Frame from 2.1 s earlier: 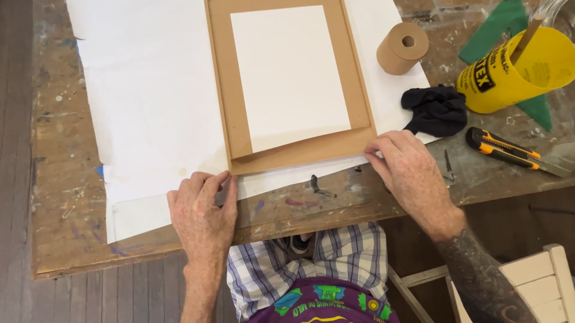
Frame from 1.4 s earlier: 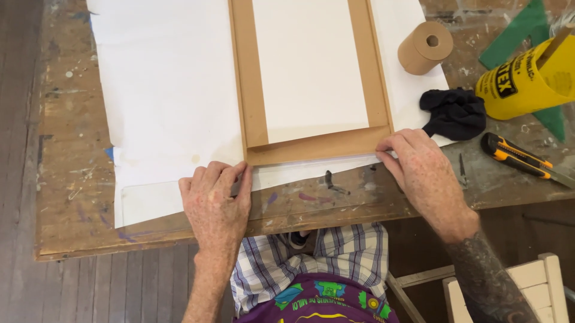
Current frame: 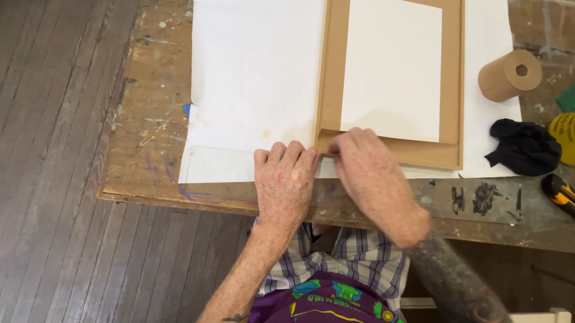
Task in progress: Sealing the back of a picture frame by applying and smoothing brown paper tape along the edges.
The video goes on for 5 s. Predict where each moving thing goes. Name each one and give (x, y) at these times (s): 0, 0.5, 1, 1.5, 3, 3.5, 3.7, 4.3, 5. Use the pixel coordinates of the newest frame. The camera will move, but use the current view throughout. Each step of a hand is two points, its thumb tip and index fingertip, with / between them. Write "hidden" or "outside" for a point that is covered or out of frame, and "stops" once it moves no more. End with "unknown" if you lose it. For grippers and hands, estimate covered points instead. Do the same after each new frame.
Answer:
black cloth: (525, 147) (525, 147) (525, 147) (525, 147) (392, 137) (331, 126) (333, 126) (345, 100) (330, 116)
left hand: (316, 153)/(313, 154) (311, 158)/(317, 155) (319, 153)/(314, 156) (313, 154)/(310, 153) (365, 193)/(344, 158) (372, 197)/(339, 154) (373, 198)/(340, 154) (375, 198)/(342, 156) (381, 199)/(343, 156)
right hand: (335, 158)/(333, 151) (407, 173)/(410, 164) (447, 175)/(457, 174) (371, 169)/(371, 158) (407, 162)/(389, 147) (327, 146)/(321, 141) (336, 143)/(320, 141) (338, 120)/(334, 113) (336, 130)/(324, 128)

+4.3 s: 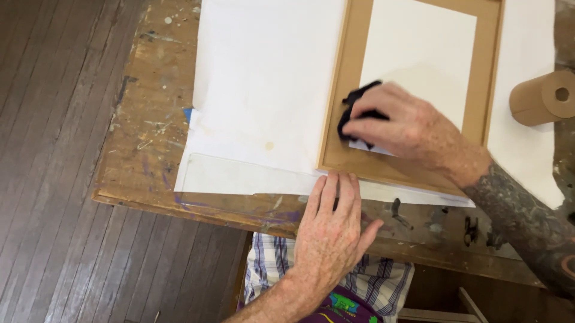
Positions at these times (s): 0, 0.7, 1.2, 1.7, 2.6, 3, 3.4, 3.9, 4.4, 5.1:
black cloth: (360, 114) (346, 130) (349, 131) (346, 140) (478, 172) (473, 170) (475, 151) (482, 170) (481, 161) (475, 170)
left hand: (383, 223)/(351, 175) (389, 224)/(353, 176) (387, 221)/(355, 177) (387, 221)/(355, 176) (379, 214)/(357, 182) (428, 236)/(410, 190) (431, 235)/(413, 190) (431, 237)/(413, 190) (429, 234)/(413, 189) (424, 238)/(402, 189)
right hand: (350, 136)/(346, 129) (347, 146)/(335, 143) (345, 155)/(337, 149) (345, 162)/(331, 160) (509, 198)/(468, 188) (504, 203)/(467, 188) (495, 178)/(465, 167) (485, 202)/(468, 184) (491, 187)/(471, 183) (483, 196)/(458, 187)

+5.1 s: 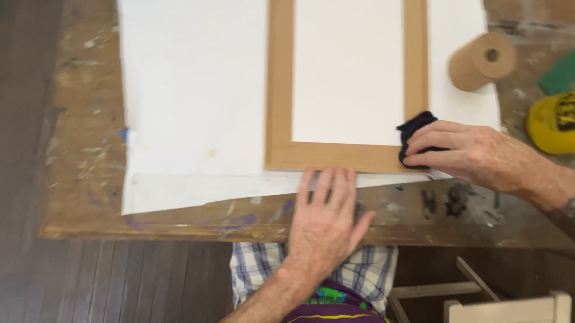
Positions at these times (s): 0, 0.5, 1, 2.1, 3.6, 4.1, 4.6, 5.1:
wooden picture frame with white backing: (348, 72) (348, 72) (348, 72) (348, 72) (348, 72) (348, 72) (350, 68) outside
black cloth: (416, 139) (257, 133) (259, 133) (380, 67) (400, 96) (507, 140) (519, 144) (534, 149)
strip of brown paper tape: (347, 157) (347, 157) (347, 157) (347, 157) (347, 157) (347, 157) (346, 156) (257, 70)
left hand: (379, 214)/(351, 169) (383, 219)/(345, 171) (386, 222)/(351, 171) (371, 206)/(350, 170) (365, 212)/(343, 169) (342, 216)/(333, 183) (376, 198)/(341, 173) (304, 132)/(259, 93)
right hand: (429, 163)/(405, 159) (277, 150)/(279, 157) (274, 152)/(275, 152) (360, 58)/(352, 48) (374, 95)/(357, 86) (483, 137)/(478, 112) outside unknown

